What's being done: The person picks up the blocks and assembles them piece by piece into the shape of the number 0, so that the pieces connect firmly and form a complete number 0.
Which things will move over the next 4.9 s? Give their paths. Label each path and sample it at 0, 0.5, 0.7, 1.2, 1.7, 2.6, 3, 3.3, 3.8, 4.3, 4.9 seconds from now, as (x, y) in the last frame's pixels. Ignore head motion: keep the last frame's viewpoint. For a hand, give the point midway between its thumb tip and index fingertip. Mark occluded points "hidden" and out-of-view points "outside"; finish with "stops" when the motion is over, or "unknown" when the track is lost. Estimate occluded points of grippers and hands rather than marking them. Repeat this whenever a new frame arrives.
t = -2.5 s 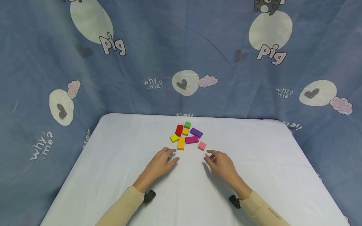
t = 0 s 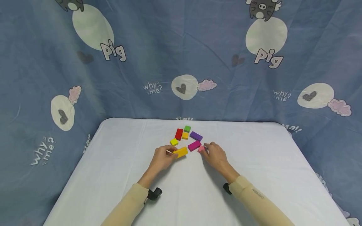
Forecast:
long orange block: (180, 153) (179, 162) (178, 164) (178, 169) (179, 179) (182, 188) stops
left hand: (172, 152) (170, 161) (170, 163) (170, 168) (171, 176) (174, 185) stops

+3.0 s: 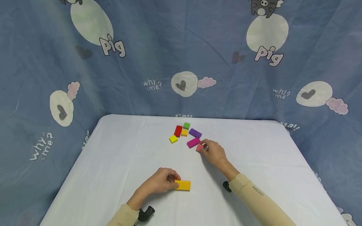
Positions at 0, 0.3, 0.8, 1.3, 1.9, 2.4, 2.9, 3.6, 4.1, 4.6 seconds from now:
pink square block: (200, 148) (200, 148) (200, 149) (199, 149) (199, 150) (198, 155) (196, 163) (196, 172) stops
right hand: (194, 147) (194, 147) (194, 147) (194, 147) (195, 148) (193, 153) (191, 161) (191, 169) stops

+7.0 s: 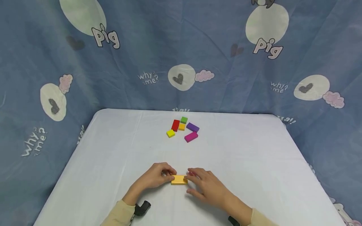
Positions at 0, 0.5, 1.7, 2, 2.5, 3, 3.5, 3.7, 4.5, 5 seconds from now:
yellow square block: (171, 134) (171, 134) (171, 132) (171, 133) (171, 133) (171, 134) (173, 136) (172, 136) (171, 140) (170, 145)
left hand: (170, 175) (170, 175) (165, 133) (165, 132) (165, 132) (166, 132) (167, 134) (167, 134) (165, 138) (164, 143)
right hand: (181, 182) (182, 189) stops

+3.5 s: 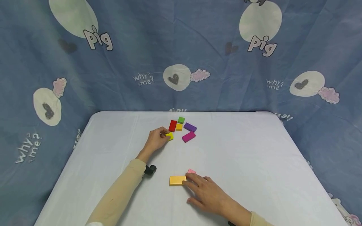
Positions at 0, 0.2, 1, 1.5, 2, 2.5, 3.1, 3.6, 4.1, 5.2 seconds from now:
yellow square block: (170, 136) (169, 136) (168, 141) (167, 146) (166, 150) (166, 158) (164, 166) (165, 168) (165, 169) hidden
left hand: (164, 135) (164, 135) (163, 139) (161, 144) (161, 148) (160, 157) (159, 164) (159, 166) (160, 168) unknown

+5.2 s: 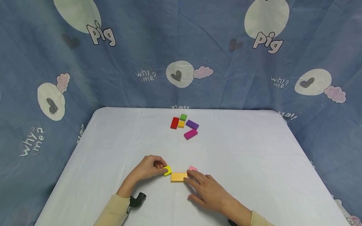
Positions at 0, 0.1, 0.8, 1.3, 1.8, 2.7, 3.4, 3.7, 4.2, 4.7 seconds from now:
right hand: (180, 187) (180, 187) (181, 187) (181, 187) (180, 186) (191, 136) (186, 135) (185, 133) (182, 131) (183, 132)

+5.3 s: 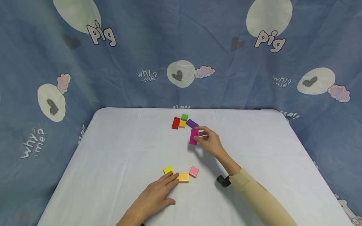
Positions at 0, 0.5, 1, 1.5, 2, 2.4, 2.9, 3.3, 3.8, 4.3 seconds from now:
long magenta block: (194, 137) (192, 143) (194, 152) (195, 156) (195, 156) (195, 157) stops
right hand: (189, 133) (187, 140) (188, 148) (189, 151) (190, 152) (190, 153) (189, 154) (189, 154) (186, 172) (180, 189)

